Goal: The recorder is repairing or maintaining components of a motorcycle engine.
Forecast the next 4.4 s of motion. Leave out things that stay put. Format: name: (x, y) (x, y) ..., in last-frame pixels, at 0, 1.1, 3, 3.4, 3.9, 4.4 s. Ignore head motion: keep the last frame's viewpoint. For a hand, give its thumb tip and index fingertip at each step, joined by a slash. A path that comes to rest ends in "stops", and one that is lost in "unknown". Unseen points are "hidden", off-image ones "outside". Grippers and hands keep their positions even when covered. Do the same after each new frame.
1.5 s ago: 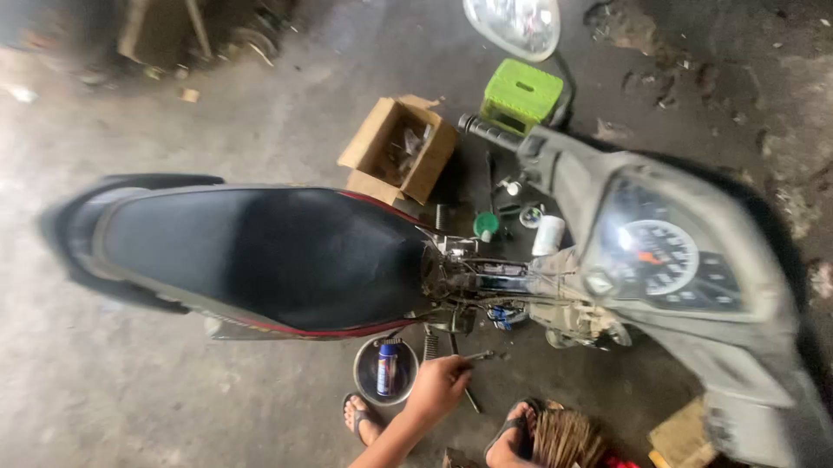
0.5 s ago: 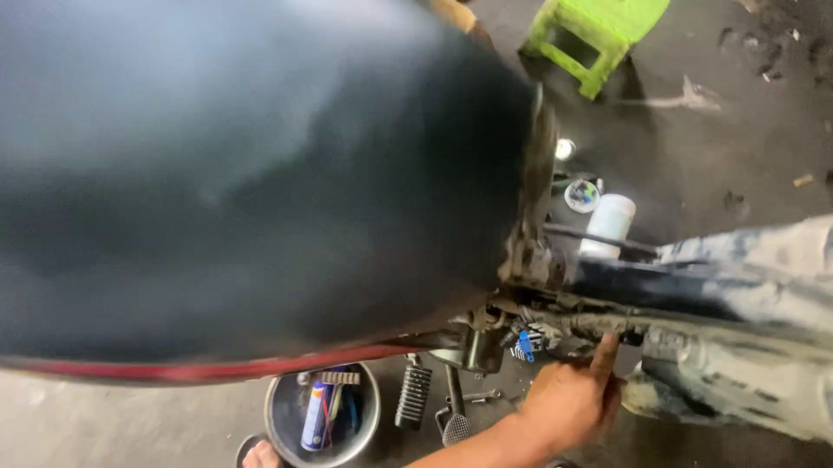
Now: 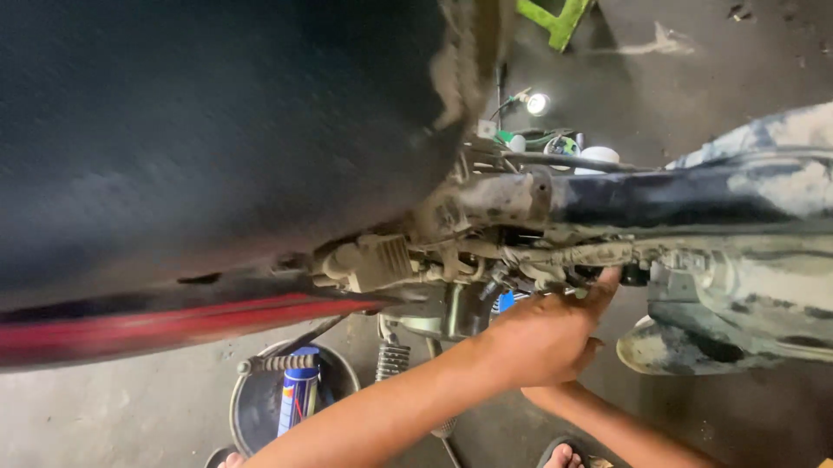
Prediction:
hex key set in blue holder: (508, 303) (529, 356) (554, 348) (563, 364) (570, 396) (570, 396)
left hand: (588, 345)/(604, 267) (543, 447)/(560, 425) unknown
right hand: (499, 378)/(500, 367) (520, 364)/(519, 353) (522, 360)/(516, 348) (509, 365)/(510, 362) (479, 399)/(478, 388) (484, 420)/(474, 392)

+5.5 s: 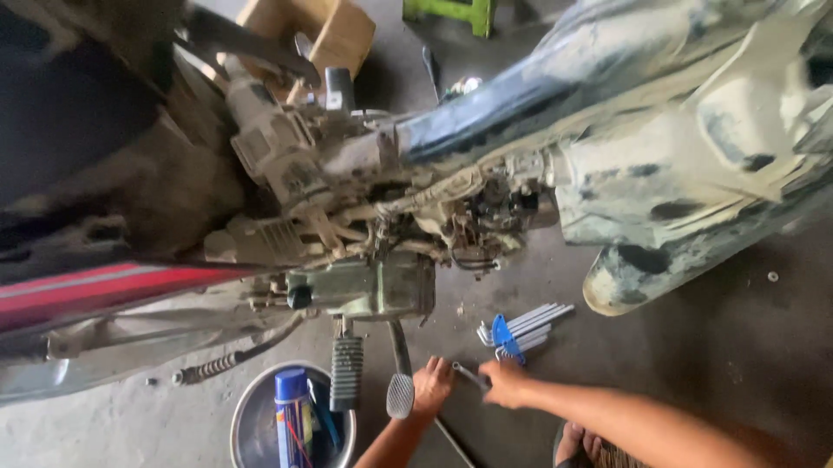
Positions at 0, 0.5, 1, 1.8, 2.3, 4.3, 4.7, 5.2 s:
hex key set in blue holder: (517, 333) (517, 333) (517, 333) (517, 333) (517, 333) (508, 338) (537, 356) (537, 370)
small combination wrench: (470, 376) (457, 405) stops
left hand: (448, 378)/(447, 370) (441, 361)/(441, 356) (504, 345)/(507, 336) (450, 369)/(448, 365) (542, 362)/(540, 347) (495, 351)/(501, 362) (500, 371)/(494, 363) (503, 325)/(502, 319)
right hand: (485, 395)/(486, 381) (488, 372)/(487, 366) (524, 288)/(522, 278) (482, 386)/(487, 383) (516, 365)/(513, 361) (525, 339)/(496, 324) (545, 351)/(515, 328) (520, 369)/(510, 344)

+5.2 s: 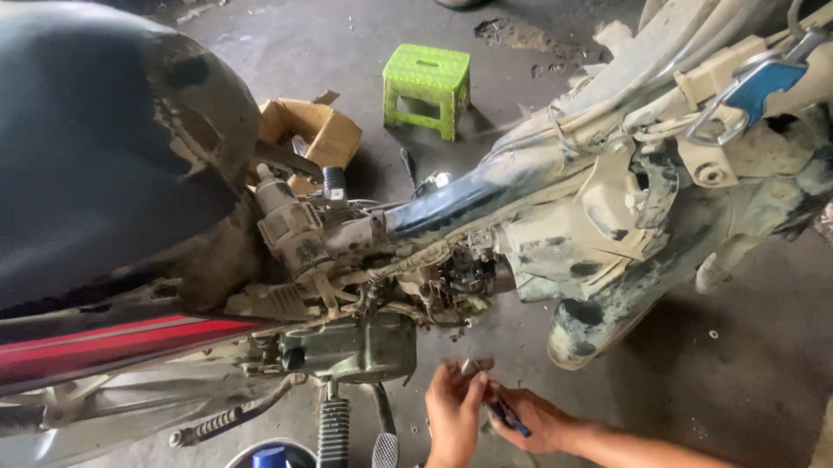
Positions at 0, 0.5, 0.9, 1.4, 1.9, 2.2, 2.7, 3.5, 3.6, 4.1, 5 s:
hex key set in blue holder: (505, 413) (503, 408) (512, 417) (523, 405) (519, 405) (523, 432) (529, 435) stops
single long silver hex key: hidden (477, 362) (480, 375) (493, 378) (487, 374) (452, 352) (493, 333) (483, 317) (483, 319) (483, 318) (471, 337)
left hand: (475, 375)/(474, 369) (451, 352)/(448, 318) (449, 351)/(461, 343) (492, 385)/(498, 374) (464, 357)/(462, 356) (439, 358)/(437, 350) (505, 396)/(500, 391) (504, 370)/(487, 359) (501, 369)/(482, 364) (500, 357)/(482, 372) (433, 338)/(437, 336)
right hand: (495, 421)/(485, 396) (499, 433)/(485, 430) (518, 443)/(503, 448) (530, 430)/(514, 433) (527, 428)/(516, 431) (532, 439)/(500, 430) (496, 320)/(477, 331) (471, 295)/(471, 322) (472, 293)/(468, 320) (474, 288)/(470, 314) (488, 304)/(466, 344)

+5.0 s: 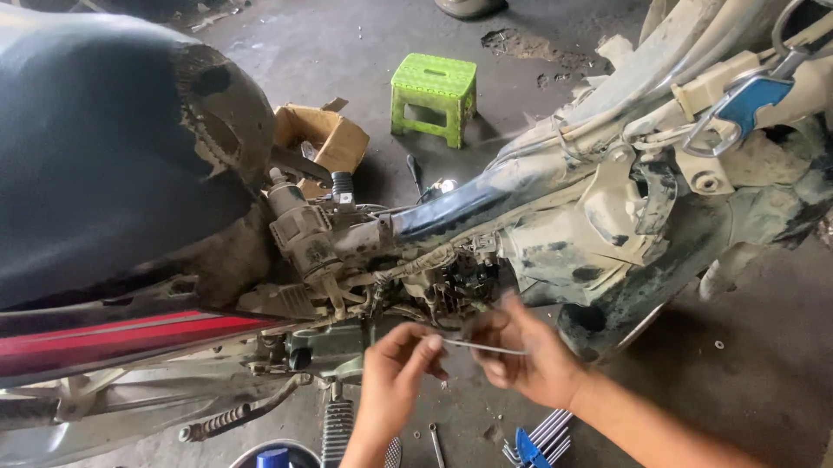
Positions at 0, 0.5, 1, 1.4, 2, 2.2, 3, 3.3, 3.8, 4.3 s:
single long silver hex key: (479, 346) (452, 306) (453, 300) (463, 299) (459, 293) (461, 292) (451, 291) (459, 299) (449, 346) (486, 342)
left hand: (441, 345)/(444, 343) (424, 309)/(421, 306) (424, 301)/(418, 295) (444, 301)/(435, 295) (443, 285)/(436, 281) (444, 282)/(436, 283) (426, 271)/(423, 281) (431, 287)/(430, 289) (423, 324)/(427, 313) (486, 307)/(498, 316)
right hand: (496, 313)/(474, 352) (492, 297)/(480, 293) (489, 290)/(469, 294) (494, 290)/(477, 297) (496, 294)/(477, 294) (493, 290)/(478, 291) (489, 288)/(480, 291) (488, 286)/(472, 290) (478, 343)/(472, 354) (493, 369)/(485, 377)

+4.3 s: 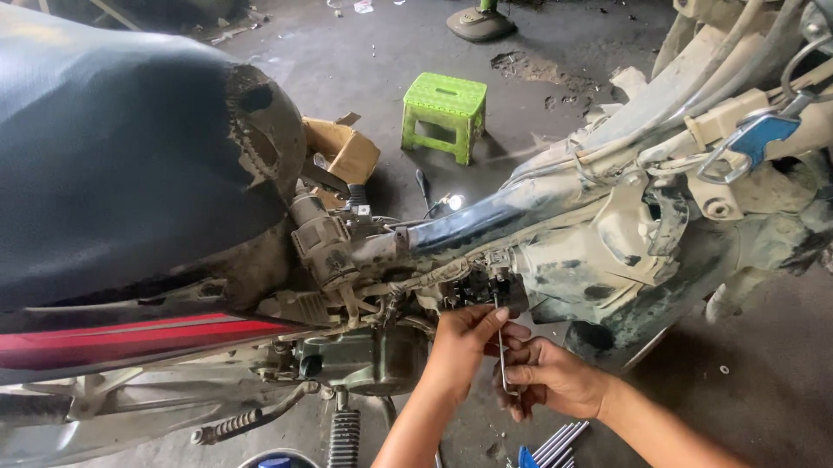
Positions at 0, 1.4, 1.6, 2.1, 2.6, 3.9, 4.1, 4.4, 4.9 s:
single long silver hex key: (501, 346) (504, 350) (507, 348) (504, 348) (502, 347) (505, 407) (506, 434) (495, 428) (502, 433)
left hand: (503, 311)/(514, 320) (501, 305)/(511, 316) (501, 305)/(511, 314) (493, 304)/(507, 309) (495, 302)/(509, 307) (487, 372)/(487, 360) (486, 408)/(484, 398) (464, 439)/(456, 439) (486, 400)/(486, 393)
right hand: (508, 372)/(499, 380) (509, 345)/(497, 346) (506, 349)/(496, 350) (508, 340)/(503, 344) (507, 342)/(498, 345) (506, 411)/(527, 428) (503, 421)/(519, 433) (491, 439)/(498, 442) (502, 346)/(499, 345)

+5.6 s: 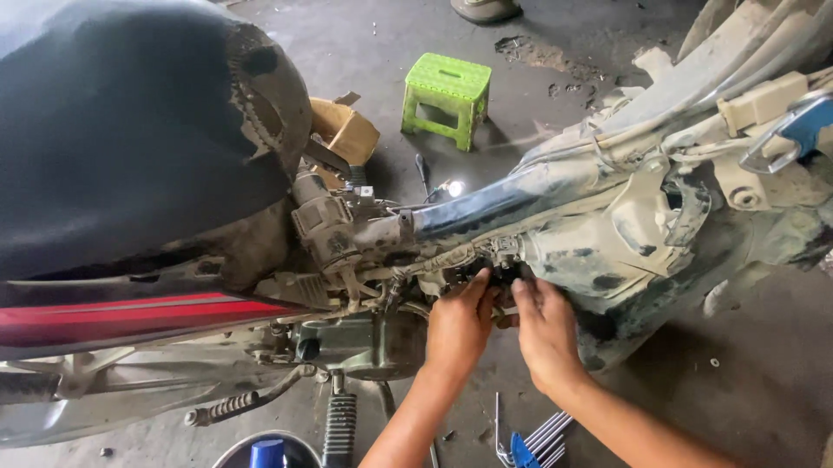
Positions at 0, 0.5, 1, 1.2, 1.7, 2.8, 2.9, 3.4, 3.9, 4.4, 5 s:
fuel injector with black connector: (505, 272) (499, 276) (500, 275) (499, 275) (501, 277) (503, 337) (497, 336) (498, 352) (484, 347) (498, 339) (498, 338)
left hand: (489, 290)/(485, 269) (488, 291)/(486, 272) (489, 291)/(485, 273) (488, 294)/(485, 274) (490, 294)/(486, 275) (490, 350)/(492, 322) (483, 351)/(475, 318) (475, 345)/(482, 335) (473, 338)/(478, 322) (489, 326)/(495, 284) (494, 324)/(497, 281)
right hand: (517, 284)/(510, 284) (511, 280)/(512, 276) (512, 281)/(515, 273) (511, 282)/(514, 274) (512, 283)/(514, 289) (504, 350)/(509, 324) (501, 356)/(508, 329) (497, 374)/(510, 341) (502, 351)/(504, 319) (512, 299)/(515, 270) (512, 296)/(514, 275)

